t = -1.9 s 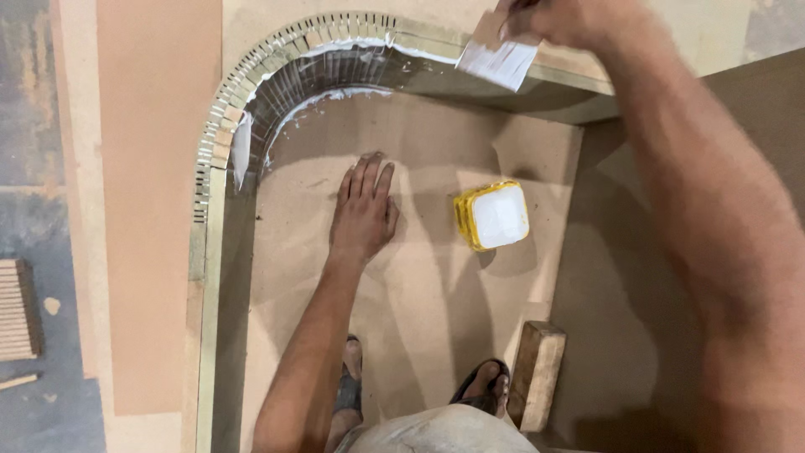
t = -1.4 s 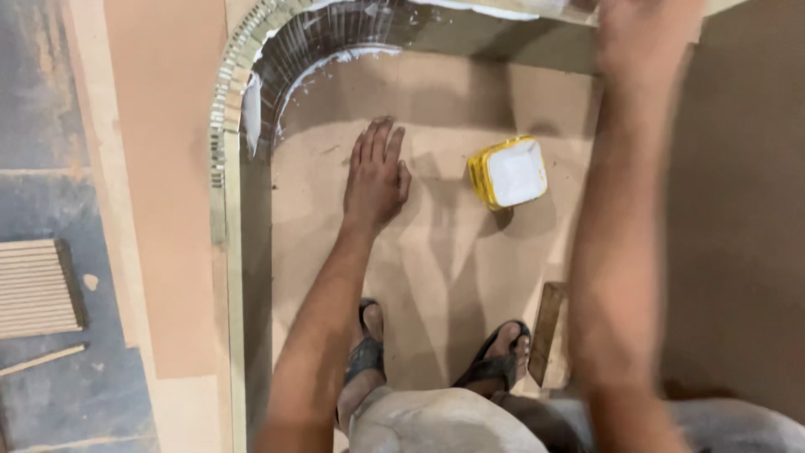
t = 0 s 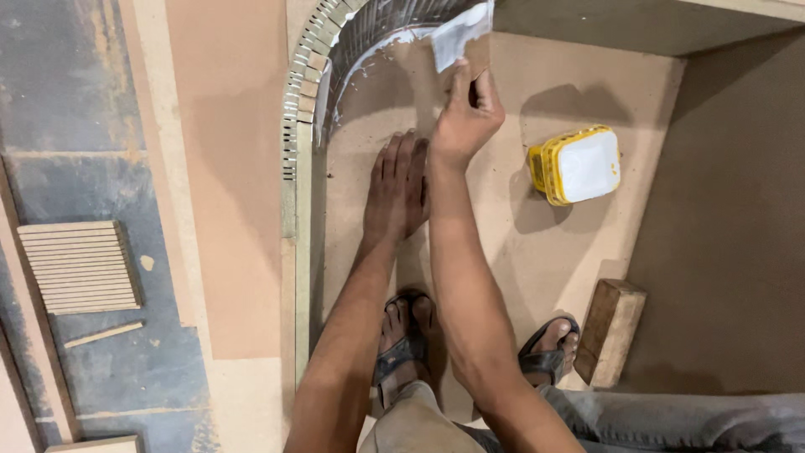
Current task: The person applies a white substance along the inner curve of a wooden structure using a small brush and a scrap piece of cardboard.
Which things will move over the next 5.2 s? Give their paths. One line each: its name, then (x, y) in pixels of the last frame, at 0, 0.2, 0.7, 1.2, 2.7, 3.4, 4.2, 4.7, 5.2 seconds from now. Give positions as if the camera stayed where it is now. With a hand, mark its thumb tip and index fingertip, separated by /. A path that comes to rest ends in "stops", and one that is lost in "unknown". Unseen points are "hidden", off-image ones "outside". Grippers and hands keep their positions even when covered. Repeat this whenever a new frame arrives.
glue-coated cardboard scraper: (464, 40) (400, 30) (459, 31) (433, 51) (351, 75) (494, 41) (348, 68) (458, 152) (584, 225)
left hand: (428, 181)/(422, 136) (426, 181)/(419, 138) (423, 187)/(415, 148) (424, 187)/(414, 146) (428, 181)/(422, 144) (420, 184)/(419, 140) (424, 166)/(413, 127) (462, 190)/(459, 148) (537, 223)/(537, 165)
right hand: (466, 61)/(458, 83) (379, 53)/(386, 34) (442, 53)/(444, 33) (433, 78)/(423, 84) (361, 99)/(358, 90) (485, 54)/(485, 62) (352, 99)/(350, 66) (487, 184)/(486, 174) (572, 260)/(586, 233)

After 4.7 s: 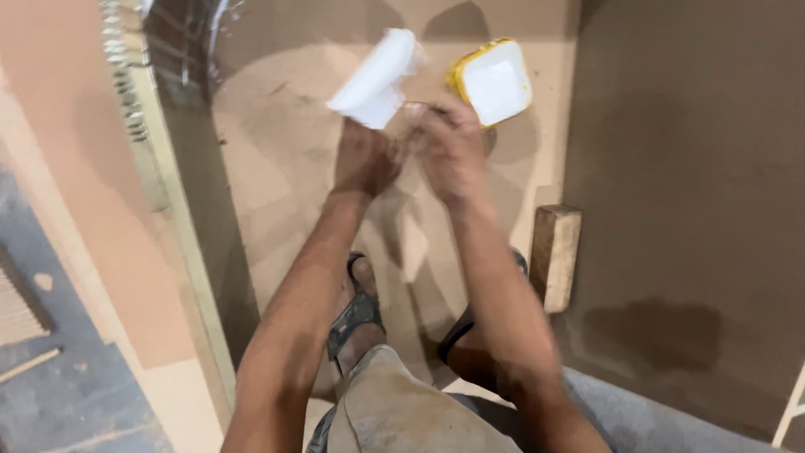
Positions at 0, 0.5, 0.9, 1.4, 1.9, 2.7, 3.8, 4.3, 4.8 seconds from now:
glue-coated cardboard scraper: (381, 86) (529, 146) (522, 150) (555, 147) (376, 82) outside outside (301, 39) (253, 44)
left hand: (407, 138)/(394, 92) (489, 160)/(476, 96) (482, 147)/(469, 93) (471, 142)/(456, 84) (372, 152)/(356, 116) (369, 147)/(350, 108) (368, 132)/(365, 92) (373, 124)/(363, 82) (373, 124)/(366, 82)
right hand: (419, 116)/(414, 104) (526, 187)/(530, 152) (520, 197)/(516, 164) (565, 165)/(559, 153) (397, 100)/(390, 96) outside outside (327, 64)/(315, 29) (277, 80)/(264, 32)

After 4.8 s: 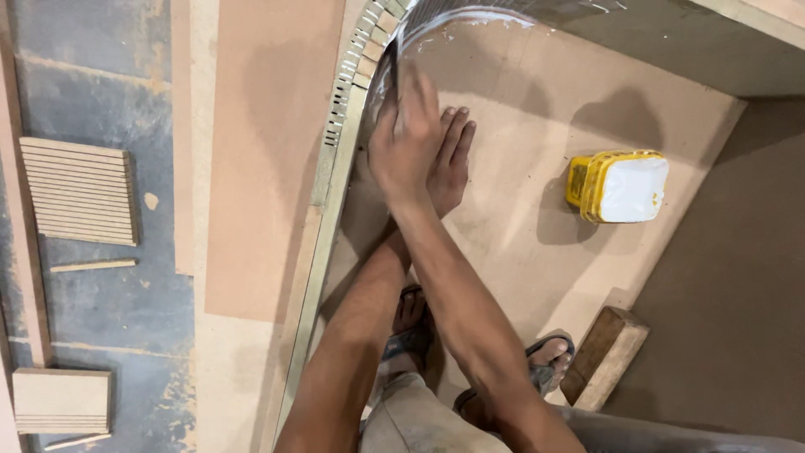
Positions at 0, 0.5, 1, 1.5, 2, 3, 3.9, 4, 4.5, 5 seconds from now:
glue-coated cardboard scraper: (392, 69) (552, 23) (466, 30) (396, 62) (424, 87) (446, 75) (399, 35) (382, 77) (410, 30) (436, 31)
left hand: (458, 159)/(467, 121) (458, 165)/(460, 123) (465, 161)/(460, 121) (463, 146)/(453, 122) (460, 161)/(461, 124) (427, 191)/(432, 169) (325, 147)/(329, 110) (321, 130)/(324, 106) (377, 204)/(363, 145) (372, 223)/(362, 221)
right hand: (399, 106)/(407, 63) (534, 31)/(543, 21) (460, 31)/outside (398, 87)/(398, 38) (440, 109)/(430, 85) (451, 104)/(450, 103) (411, 62)/(399, 26) (396, 97)/(384, 68) (408, 65)/(409, 37) (435, 67)/(429, 39)

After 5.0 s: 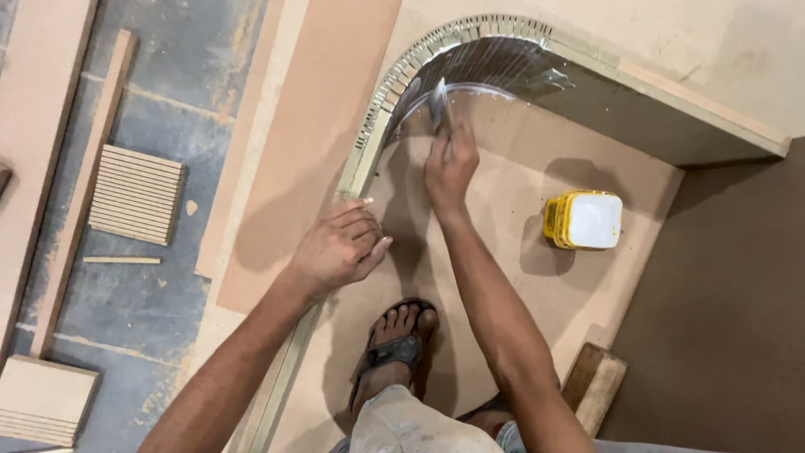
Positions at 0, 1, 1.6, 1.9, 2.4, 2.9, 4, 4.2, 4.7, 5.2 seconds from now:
glue-coated cardboard scraper: (441, 107) (452, 90) (415, 102) (447, 70) (475, 59) (470, 68) (437, 83) (469, 83) (446, 93) (516, 86)
left hand: (386, 239)/(378, 237) (394, 234)/(382, 227) (408, 222)/(391, 216) (412, 219)/(393, 215) (406, 217)/(386, 218) (407, 222)/(384, 221) (405, 214)/(389, 211) stops
right hand: (439, 132)/(436, 112) (456, 111)/(460, 88) (431, 129)/(432, 100) (442, 91)/(448, 66) (483, 62)/(485, 45) (492, 47)/(496, 62) (454, 111)/(450, 90) (466, 91)/(470, 78) (443, 98)/(444, 84) (509, 93)/(526, 80)

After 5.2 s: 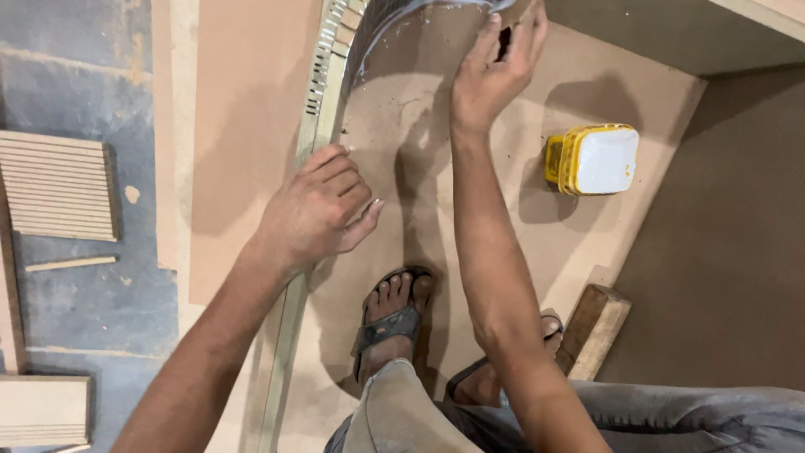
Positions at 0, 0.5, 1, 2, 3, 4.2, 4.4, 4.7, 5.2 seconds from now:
glue-coated cardboard scraper: (509, 10) (407, 7) (414, 9) outside (415, 24) (392, 70) (358, 51) (416, 44) (500, 39)
left hand: (377, 203)/(363, 199) (376, 198)/(359, 193) (380, 199)/(358, 200) (371, 197)/(353, 197) (368, 196)/(350, 196) (363, 200)/(344, 207) (365, 199)/(346, 206) (370, 202)/(352, 204) (374, 201)/(355, 206)
right hand: (500, 20)/outside (386, 42)/(394, 12) (408, 24)/outside (444, 35)/(446, 3) (415, 62)/(413, 34) (404, 100)/(397, 86) (376, 100)/(370, 66) (411, 74)/(408, 59) (500, 68)/(500, 88)

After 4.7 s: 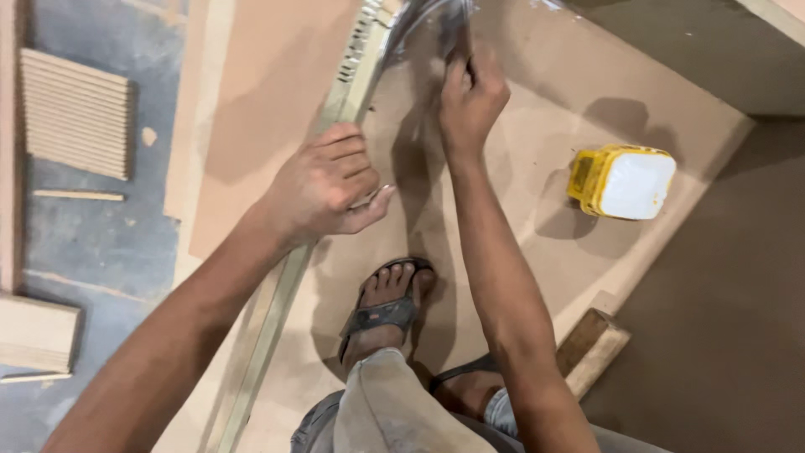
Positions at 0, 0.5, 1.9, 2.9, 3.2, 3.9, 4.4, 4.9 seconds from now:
glue-coated cardboard scraper: (458, 31) (546, 38) (395, 73) (557, 14) hidden hidden hidden (506, 22)
right hand: (447, 62)/(447, 45) (541, 69)/(537, 90) (419, 99)/(409, 73) outside outside outside outside/(566, 3) (506, 42)/(501, 35)

